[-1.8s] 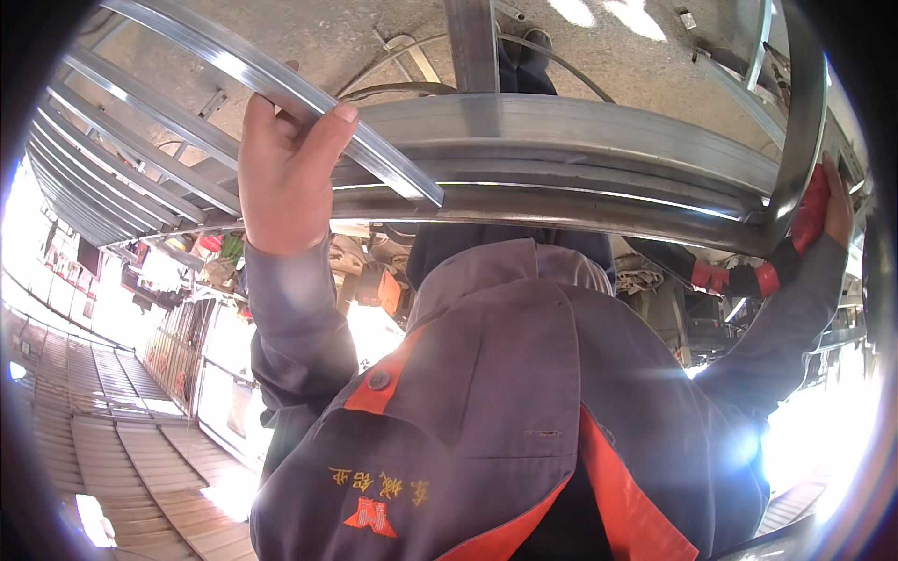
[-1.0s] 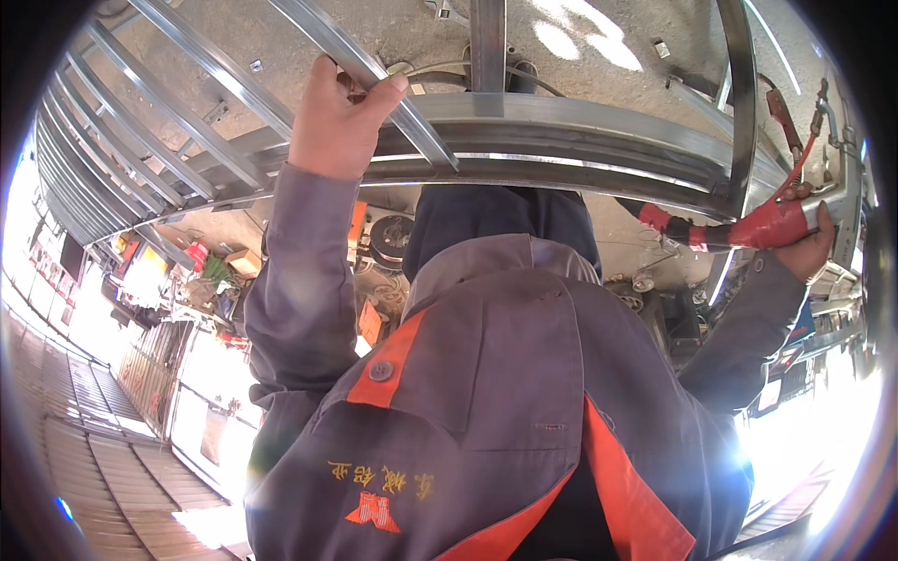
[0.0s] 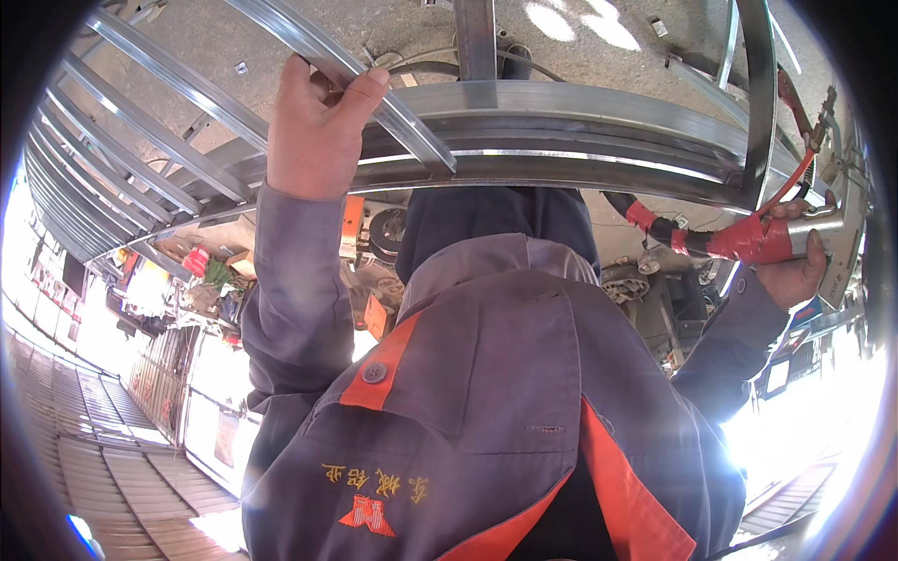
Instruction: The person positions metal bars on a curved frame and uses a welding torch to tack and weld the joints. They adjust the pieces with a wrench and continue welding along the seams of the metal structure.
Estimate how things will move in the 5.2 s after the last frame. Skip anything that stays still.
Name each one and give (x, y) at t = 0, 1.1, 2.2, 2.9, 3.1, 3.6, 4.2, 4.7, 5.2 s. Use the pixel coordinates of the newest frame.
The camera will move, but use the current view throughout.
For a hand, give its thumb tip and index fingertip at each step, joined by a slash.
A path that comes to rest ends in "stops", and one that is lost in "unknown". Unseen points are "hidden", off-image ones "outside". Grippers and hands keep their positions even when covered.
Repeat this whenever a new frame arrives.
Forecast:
silver welding gun with red-taped handle: (825, 231) (846, 352) hidden (848, 240) (760, 152) (718, 124) (694, 181) (672, 150) (668, 146)
square metal bar: (358, 77) (351, 69) (370, 88) (370, 88) (370, 88) (405, 88) (399, 89) stops
thick black welding cable with red tape: (640, 216) (626, 255) (653, 317) (647, 353) (660, 334) (668, 286) (671, 282) (699, 283) (702, 283)
left hand: (381, 70)/(350, 73) (383, 61)/(349, 70) (614, 200)/(621, 158) (606, 173)/(616, 149) (612, 181)/(619, 155) (365, 23)/(301, 21) (366, 39)/(338, 29) (365, 41)/(335, 25) (366, 52)/(355, 40)
right hand: (810, 237)/(811, 195) (834, 401)/(842, 278) unknown

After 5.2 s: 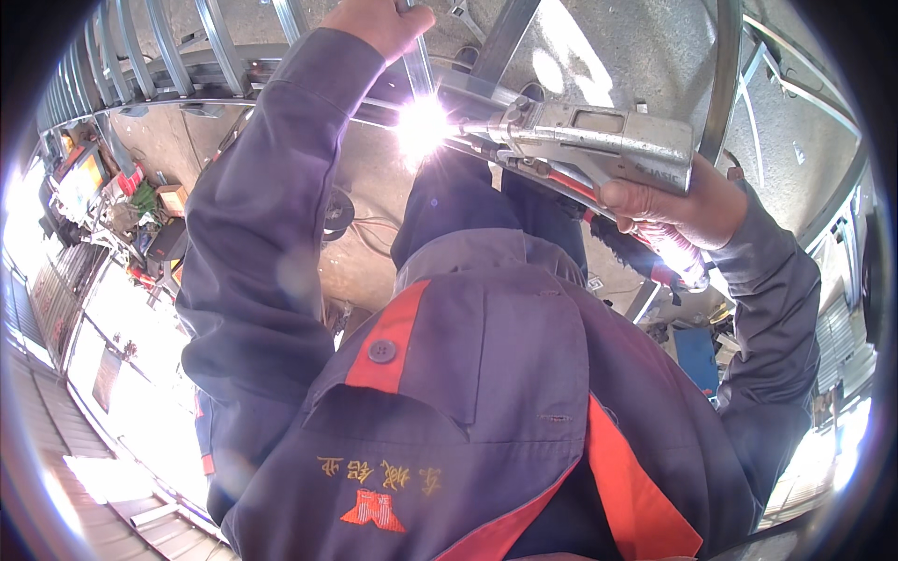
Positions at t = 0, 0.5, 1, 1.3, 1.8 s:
silver welding gun with red-taped handle: (612, 143) (617, 146) (621, 149) (623, 151) (628, 157)
left hand: (412, 21)/(404, 9) (420, 10)/outside (423, 10)/outside (424, 11)/(414, 1) (429, 11)/(415, 5)
right hand: (605, 197)/(576, 154) (606, 198)/(581, 163) (609, 199)/(588, 157) (612, 202)/(589, 155) (616, 210)/(596, 158)

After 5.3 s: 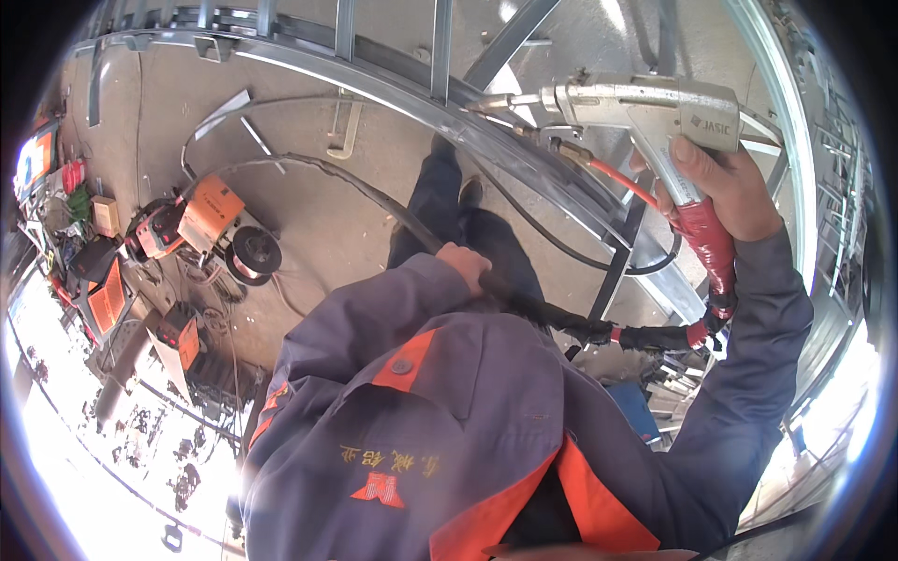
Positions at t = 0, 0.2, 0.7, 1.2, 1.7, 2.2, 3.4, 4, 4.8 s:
silver welding gun with red-taped handle: (655, 112) (618, 79) (604, 73) (599, 64) (600, 62) (604, 65) (748, 140) (740, 274) (700, 279)
square metal bar: hidden hidden hidden hidden hidden hidden hidden (513, 91) (469, 98)
thick black welding cable with red tape: (516, 299) (517, 275) (526, 265) (531, 262) (534, 262) (536, 262) (537, 267) (558, 295) (539, 304)
left hand: (479, 291)/(478, 281) (484, 289)/(477, 281) (484, 281)/(480, 275) (490, 282)/(487, 275) (494, 283)/(489, 275) (493, 280)/(489, 275) (487, 270)/(485, 262) (481, 253)/(473, 242) (542, 54)/(515, 52)
right hand: (673, 142)/(647, 137) (631, 96)/(608, 100) (624, 91)/(594, 94) (614, 84)/(597, 86) (611, 85)/(595, 87) (615, 91)/(602, 97) (770, 169)/(740, 143) (740, 285)/(730, 273) (699, 291)/(687, 283)

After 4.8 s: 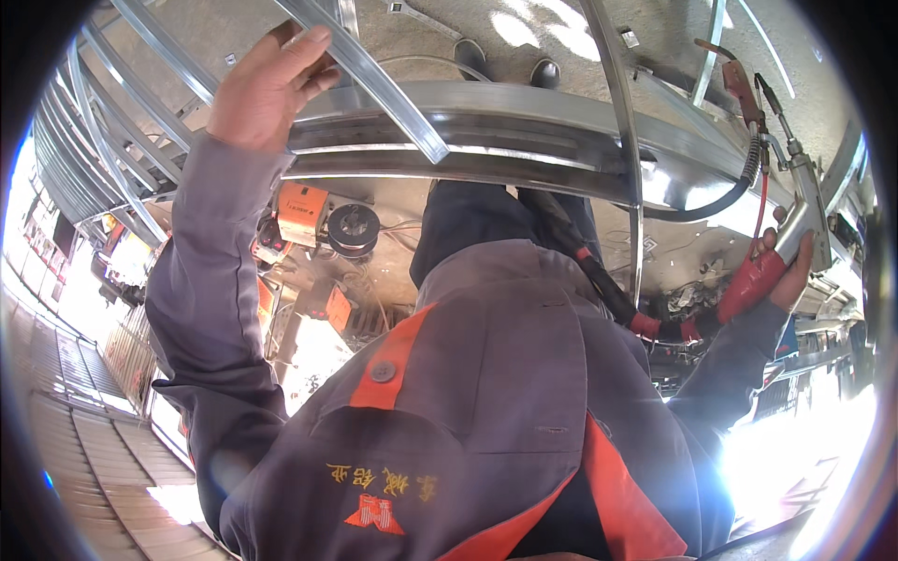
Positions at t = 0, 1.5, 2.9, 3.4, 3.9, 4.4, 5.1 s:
silver welding gun with red-taped handle: (807, 208) (809, 212) (840, 249) hidden (625, 127) (557, 110) (560, 113)
square metal bar: (368, 73) (319, 93) (333, 84) (361, 74) (377, 73) (380, 73) (369, 78)
thick black welding cable with red tape: (581, 252) (583, 251) (588, 253) (591, 267) (505, 321) stops
left hand: (313, 29)/(327, 23) (296, 54)/(305, 49) (309, 46)/(312, 56) (320, 37)/(315, 50) (340, 31)/(339, 35) (343, 30)/(339, 35) (335, 28)/(334, 31)
right hand: (804, 231)/(790, 209) (807, 229)/(792, 199) (828, 288)/(817, 241) unknown

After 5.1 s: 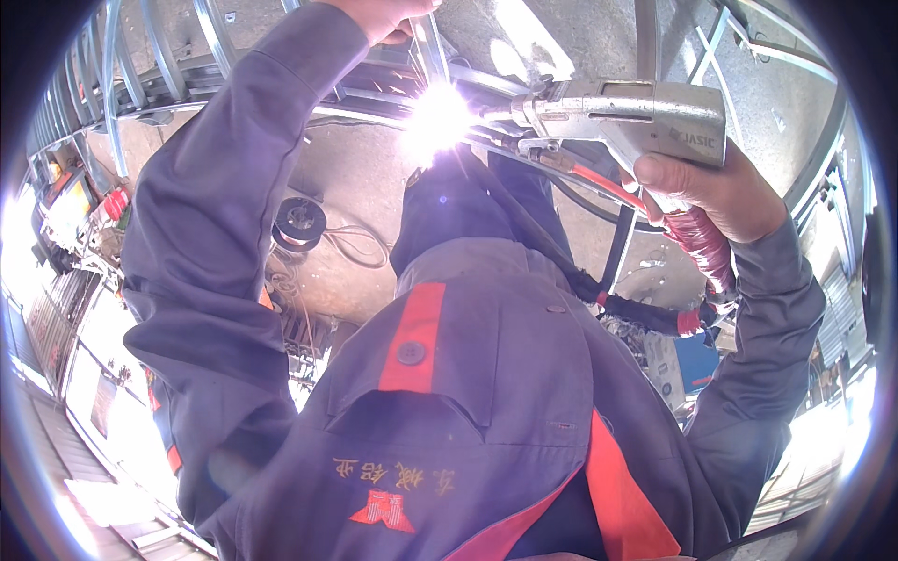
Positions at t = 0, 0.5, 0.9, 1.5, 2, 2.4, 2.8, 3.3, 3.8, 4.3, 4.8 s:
silver welding gun with red-taped handle: (640, 119) (647, 124) (653, 131) (787, 177) (793, 227) (787, 232) (779, 265) (750, 254) (756, 264) stops
square metal bar: (429, 53) (430, 53) (431, 53) (433, 57) outside stops
square metal bar: hidden hidden hidden hidden hidden hidden (492, 72) (524, 83) (520, 72) stops
thick black welding cable with red tape: (561, 264) (564, 264) (565, 264) (569, 268) (546, 237) (560, 247) (578, 268) (627, 276) stops
left hand: outside/(421, 1) outside/(421, 4) (433, 1)/(421, 5) (427, 3)/(413, 12) (463, 186)/(448, 204) (432, 108)/(439, 87) (524, 39)/(471, 14) (543, 39)/(510, 32) (538, 39)/(502, 31) (534, 41)/(507, 40) (534, 46)/(510, 44)
right hand: (637, 169)/(621, 137) (645, 176)/(628, 143) (644, 178)/(631, 155) (803, 222)/(772, 177) (795, 251)/(775, 230) (786, 255)/(762, 239) (774, 279)/(758, 258) (744, 281)/(732, 247) (752, 286)/(728, 258) (744, 297)/(734, 260) (742, 298)/(732, 262)

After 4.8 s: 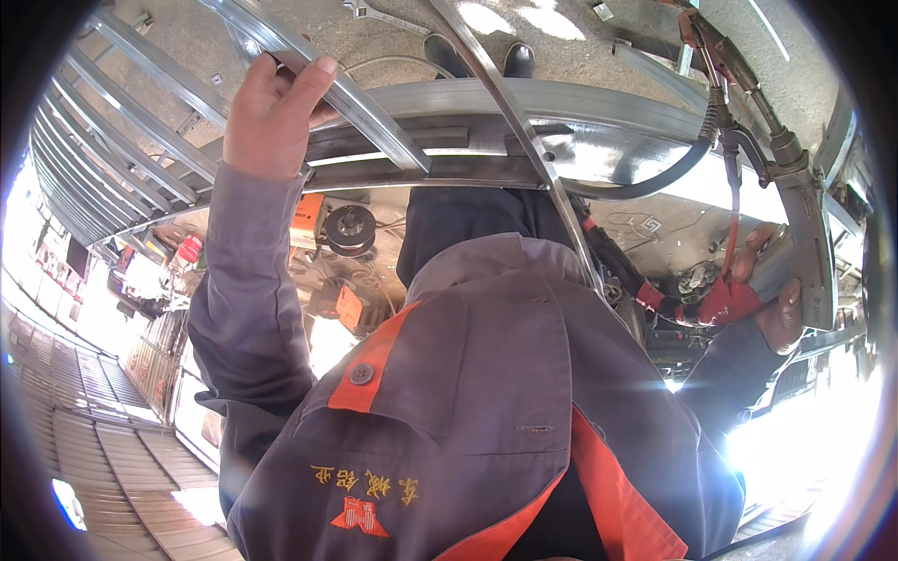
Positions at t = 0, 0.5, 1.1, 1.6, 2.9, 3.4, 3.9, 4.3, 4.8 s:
silver welding gun with red-taped handle: (803, 236) (832, 264) (684, 150) (640, 131) (650, 133) (689, 143) hidden (784, 36) (773, 33)
square metal bar: (340, 93) (346, 91) (374, 87) (376, 87) (366, 85) (374, 92) (362, 91) (343, 92) (343, 92)
thick black welding cable with red tape: (610, 254) (622, 261) (631, 277) (627, 269) (636, 261) (641, 248) (664, 223) (671, 209) (668, 217)
left hand: (327, 59)/(320, 67) (334, 55)/(323, 67) (343, 38)/(337, 41) (349, 37)/(338, 32) (339, 34)/(323, 27) (340, 38)/(328, 34) (321, 50)/(293, 45) (389, 240)/(386, 264) (467, 244)/(465, 233)
right hand: (787, 287)/(774, 222) (804, 292)/(792, 233) (688, 248)/(682, 159) (634, 232)/(625, 144) (648, 230)/(626, 127) (698, 242)/(674, 133) (835, 118)/(801, 92) (790, 52)/(769, 56) (768, 50)/(758, 57)

